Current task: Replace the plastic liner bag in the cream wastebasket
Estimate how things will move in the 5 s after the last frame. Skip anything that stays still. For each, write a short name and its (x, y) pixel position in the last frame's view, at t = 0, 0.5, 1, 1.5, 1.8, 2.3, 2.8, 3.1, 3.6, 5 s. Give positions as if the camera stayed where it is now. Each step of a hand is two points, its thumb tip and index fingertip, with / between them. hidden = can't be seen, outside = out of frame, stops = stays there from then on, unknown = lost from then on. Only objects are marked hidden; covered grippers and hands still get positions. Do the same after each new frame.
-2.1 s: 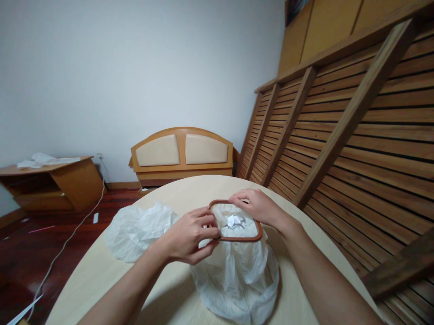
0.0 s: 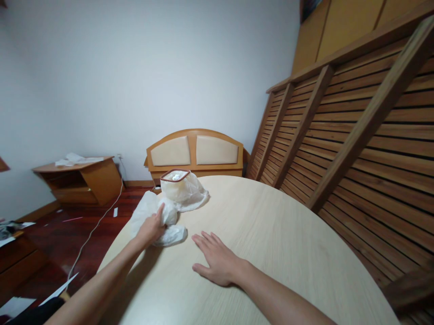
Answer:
brown wastebasket rim ring: (176, 176) (176, 176) (176, 176) (176, 176) (176, 176) (176, 176) (176, 176) (176, 176) (176, 176) (200, 177)
cream wastebasket: (176, 190) (176, 190) (176, 190) (176, 190) (176, 190) (176, 190) (176, 190) (176, 190) (176, 190) (202, 194)
white plastic liner bag with paper scraps: (189, 192) (189, 192) (189, 192) (189, 192) (189, 192) (189, 192) (189, 192) (189, 192) (189, 192) (208, 198)
left hand: (169, 224)/(164, 206) (159, 214)/(160, 208) (158, 211)/(155, 196) (224, 228)/(223, 215) (225, 223)/(225, 212) (227, 222)/(229, 212) (227, 221)/(229, 211) (227, 221)/(229, 211) (227, 221)/(228, 211) (200, 186)/(204, 184)
right hand: (192, 271)/(191, 238) (194, 267)/(192, 237) (194, 267)/(191, 237) (230, 222)/(231, 213) (233, 218)/(233, 210) (234, 218)/(234, 209) unknown

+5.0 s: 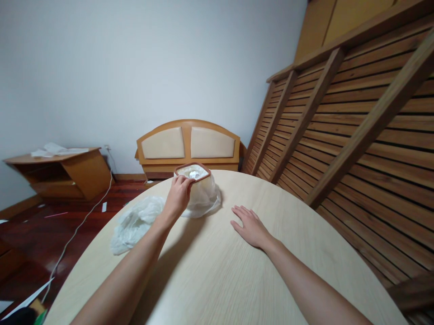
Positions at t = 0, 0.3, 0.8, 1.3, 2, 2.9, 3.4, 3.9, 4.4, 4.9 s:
brown wastebasket rim ring: (193, 172) (215, 181) (224, 195) (227, 205) (230, 214) stops
cream wastebasket: (195, 191) (216, 204) (224, 224) (227, 235) (231, 245) (231, 246) stops
white plastic liner bag with paper scraps: (201, 195) (222, 213) (229, 239) (232, 251) (237, 265) (237, 268) stops
left hand: (191, 184)/(196, 181) (208, 192)/(214, 190) (221, 210)/(219, 210) (225, 222)/(231, 224) (214, 195)/(216, 192) (208, 197)/(217, 196) (208, 197)/(217, 195) (234, 225)/(231, 191) (236, 244)/(234, 196) (235, 242)/(236, 197)
right hand: (232, 221)/(231, 209) (248, 197)/(247, 190) (236, 198)/(234, 201) (239, 195)/(235, 193) (243, 197)/(238, 194) (244, 196)/(238, 198) (242, 195)/(237, 196) (240, 241)/(231, 191) (236, 244)/(226, 198) (237, 243)/(226, 199)

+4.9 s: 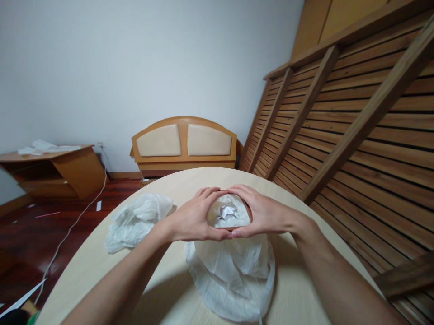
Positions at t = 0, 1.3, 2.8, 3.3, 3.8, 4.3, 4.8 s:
left hand: (230, 238)/(232, 194) (233, 234)/(229, 202) (233, 234)/(226, 205) (233, 234)/(226, 203) (233, 234)/(225, 202) (231, 230)/(222, 198) (231, 228)/(222, 199)
right hand: (232, 239)/(222, 196) (239, 237)/(231, 182) (239, 236)/(228, 183) (237, 236)/(226, 184) (237, 235)/(226, 185) (233, 233)/(224, 185) (233, 229)/(226, 182)

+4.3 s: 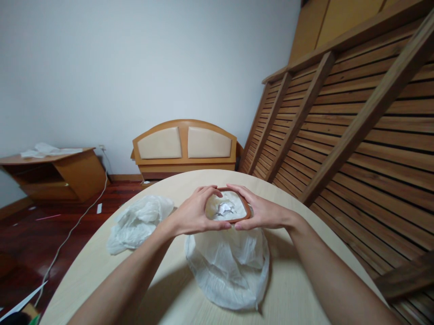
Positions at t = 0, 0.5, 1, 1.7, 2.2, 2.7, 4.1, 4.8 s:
brown wastebasket rim ring: (227, 206) (226, 205) (226, 204) (226, 198) (230, 201) (246, 181) hidden (275, 201)
cream wastebasket: (226, 238) (226, 237) (226, 237) (226, 235) (227, 236) (228, 235) (227, 229) (222, 217)
white plastic liner bag with paper scraps: (229, 259) (228, 259) (229, 258) (229, 256) (230, 258) (230, 257) (229, 251) (226, 229)
left hand: (231, 228)/(223, 198) (231, 226)/(223, 199) (226, 229)/(222, 193) (224, 215)/(221, 183) (230, 224)/(228, 185) (233, 226)/(224, 180) (230, 220)/(227, 197) (220, 202)/(221, 201)
right hand: (233, 231)/(225, 186) (234, 228)/(226, 184) (233, 225)/(224, 185) (235, 217)/(226, 182) (238, 229)/(229, 180) (245, 196)/(253, 169) unknown

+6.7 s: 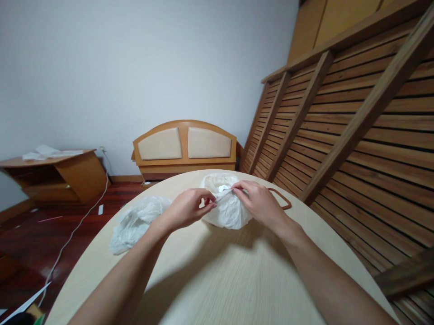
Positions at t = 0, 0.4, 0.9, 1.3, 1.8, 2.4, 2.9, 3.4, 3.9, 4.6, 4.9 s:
white plastic liner bag with paper scraps: (224, 206) (224, 207) (223, 209) (221, 214) (228, 216) (225, 215) (222, 212) (223, 212) (221, 223) stops
left hand: (216, 204)/(215, 206) (203, 194)/(203, 195) (200, 189)/(199, 188) (203, 185)/(203, 184) (225, 202)/(227, 198) (215, 206)/(227, 203) (207, 195)/(219, 192) (201, 193)/(207, 191) (207, 187)/(213, 187) (206, 187)/(215, 186) (206, 185)/(212, 183)
right hand: (234, 189)/(230, 191) (232, 195)/(228, 195) (228, 198)/(223, 199) (225, 202)/(220, 204) (230, 196)/(227, 186) (229, 197)/(223, 198) (233, 189)/(228, 185) (242, 188)/(238, 187) (238, 190)/(238, 193) (238, 187)/(233, 185) (240, 187)/(237, 189)

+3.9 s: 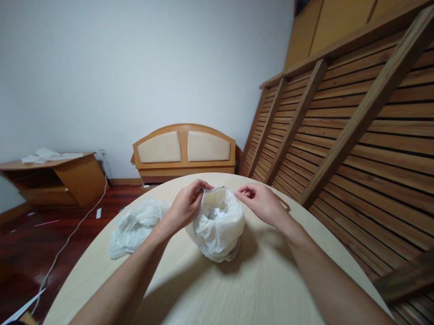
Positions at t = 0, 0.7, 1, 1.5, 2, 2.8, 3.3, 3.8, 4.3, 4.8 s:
white plastic liner bag with paper scraps: (218, 227) (219, 227) (217, 227) (219, 228) (213, 234) (216, 232) (211, 227) (205, 222) (218, 224) (214, 214)
left hand: (204, 191)/(210, 191) (203, 191)/(212, 189) (203, 189)/(209, 187) (205, 193)/(208, 190) (212, 199)/(213, 195) (216, 195)/(216, 190) (200, 183)/(200, 181) (189, 175)/(185, 175) (202, 195)/(210, 174) (198, 185)/(206, 186)
right hand: (234, 194)/(235, 197) (235, 191)/(230, 189) (237, 191)/(234, 192) (234, 187)/(233, 182) (217, 205)/(217, 200) (221, 198)/(214, 198) (227, 196)/(223, 195) (209, 221)/(211, 216) (220, 201)/(217, 203) (218, 212)/(222, 191)

